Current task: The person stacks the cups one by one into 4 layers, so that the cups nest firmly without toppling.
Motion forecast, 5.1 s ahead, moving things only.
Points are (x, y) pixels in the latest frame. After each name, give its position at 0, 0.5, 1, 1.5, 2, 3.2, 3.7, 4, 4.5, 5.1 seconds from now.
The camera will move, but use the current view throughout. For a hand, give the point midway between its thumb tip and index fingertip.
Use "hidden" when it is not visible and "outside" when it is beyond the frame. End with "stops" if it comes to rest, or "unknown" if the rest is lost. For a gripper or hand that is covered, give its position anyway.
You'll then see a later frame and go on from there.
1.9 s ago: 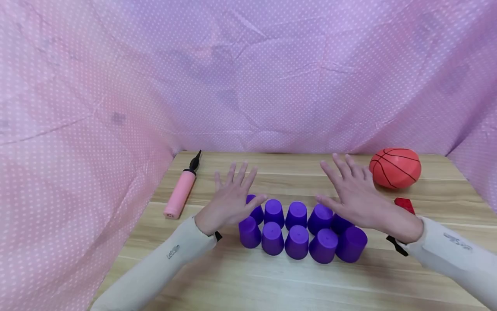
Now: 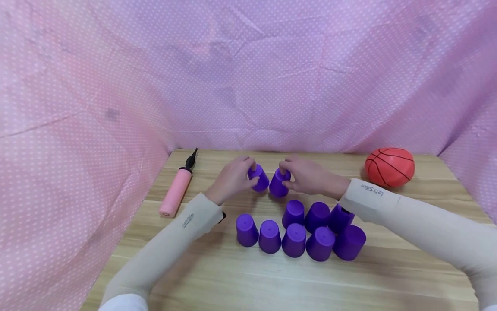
purple plastic cup: (259, 178) (270, 167) (276, 165) stops
purple plastic cup: (280, 183) (294, 168) stops
left hand: (254, 177) (269, 161) (276, 159) (275, 159) (274, 157) (299, 211) (299, 214) (297, 214) (295, 214) (289, 201)
right hand: (283, 181) (297, 163) (297, 161) (296, 160) (301, 152) (324, 216) (323, 217) (323, 217) (323, 217) (321, 212)

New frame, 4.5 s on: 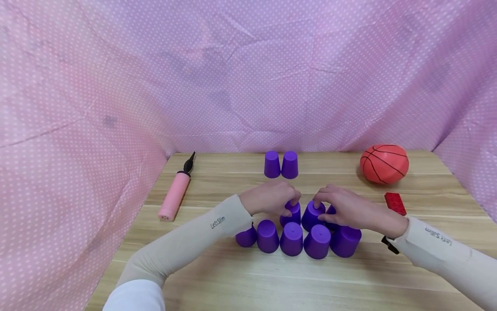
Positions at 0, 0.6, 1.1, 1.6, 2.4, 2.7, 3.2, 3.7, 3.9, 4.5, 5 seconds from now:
purple plastic cup: (290, 214) (285, 205) (269, 186) (252, 175) (249, 169) (250, 168) (253, 166) stops
purple plastic cup: (313, 215) (311, 211) (311, 189) (313, 172) (310, 165) stops
left hand: (290, 213) (284, 201) (263, 182) (245, 171) (244, 164) (246, 163) (250, 161) (252, 160) (252, 160) (243, 162) (237, 179)
right hand: (317, 216) (316, 210) (317, 189) (320, 169) (313, 160) (312, 161) (310, 160) (309, 160) (310, 160) (316, 159) (329, 176)

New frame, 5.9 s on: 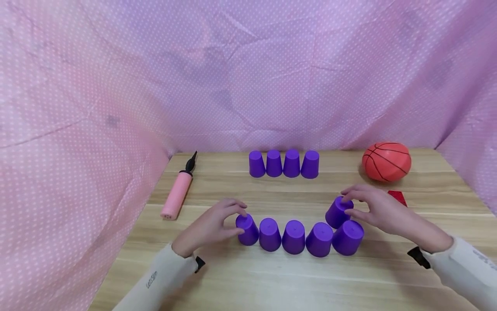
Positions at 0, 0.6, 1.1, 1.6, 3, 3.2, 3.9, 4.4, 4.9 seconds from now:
purple plastic cup: (339, 213) (339, 212) (339, 212) (339, 212) (332, 185) (329, 172) (308, 145) (305, 143) (304, 142)
purple plastic cup: (247, 230) (247, 230) (247, 229) (247, 229) (245, 185) (248, 174) (260, 146) stops
left hand: (242, 227) (243, 230) (242, 231) (242, 230) (241, 184) (244, 172) (257, 141) (262, 137) (262, 137)
right hand: (345, 211) (346, 211) (345, 211) (346, 212) (340, 183) (335, 170) (309, 140) (304, 136) (305, 136)

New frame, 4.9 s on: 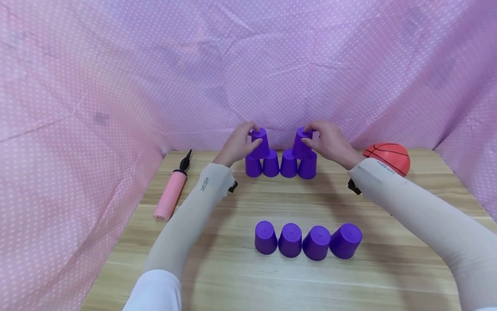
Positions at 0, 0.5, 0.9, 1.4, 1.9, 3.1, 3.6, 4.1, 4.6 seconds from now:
purple plastic cup: (266, 238) (266, 238) (266, 238) (266, 238) (266, 239) (264, 236) (253, 188) (248, 129) (262, 117)
purple plastic cup: (290, 240) (290, 240) (290, 240) (290, 240) (290, 241) (290, 240) (286, 179) (283, 140) (282, 142)
left hand: (258, 136) (249, 149) (253, 181) (258, 231) (260, 239) (260, 234) (247, 187) (243, 120) (258, 105)
right hand: (303, 136) (311, 152) (298, 190) (293, 231) (292, 241) (291, 238) (291, 177) (284, 135) (280, 135)

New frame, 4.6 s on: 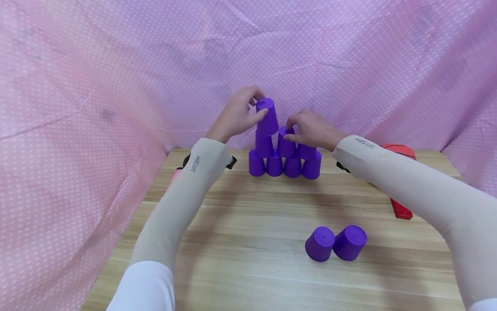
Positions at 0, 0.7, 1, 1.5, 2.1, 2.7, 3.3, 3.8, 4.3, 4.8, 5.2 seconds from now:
purple plastic cup: (320, 244) (320, 244) (320, 244) (320, 244) (320, 244) (322, 246) (322, 247) (322, 247) (312, 231) (296, 171) (297, 124)
purple plastic cup: (350, 243) (350, 243) (350, 243) (350, 243) (350, 243) (355, 249) (358, 250) (356, 251) (347, 239) (354, 189) (355, 138)
left hand: (264, 104) (270, 103) (269, 104) (269, 124) (309, 209) (324, 243) (324, 247) (323, 246) (312, 229) (292, 166) (296, 113)
right hand: (285, 135) (285, 134) (285, 134) (302, 136) (334, 199) (360, 250) (362, 250) (359, 250) (352, 236) (353, 184) (356, 130)

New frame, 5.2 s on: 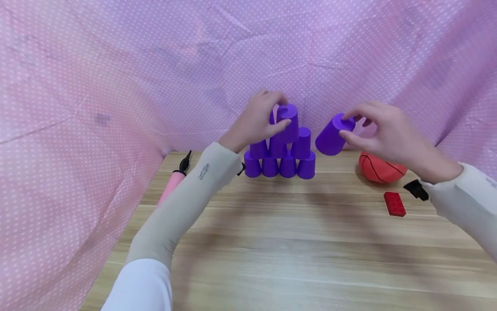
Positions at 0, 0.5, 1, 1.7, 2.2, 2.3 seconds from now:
purple plastic cup: (334, 135) (333, 119) (332, 114) (327, 111) (314, 99) (311, 94)
left hand: (287, 114) (292, 102) (293, 102) (291, 102) (280, 97) (275, 97)
right hand: (345, 129) (341, 110) (340, 104) (335, 101) (321, 85) (318, 79)

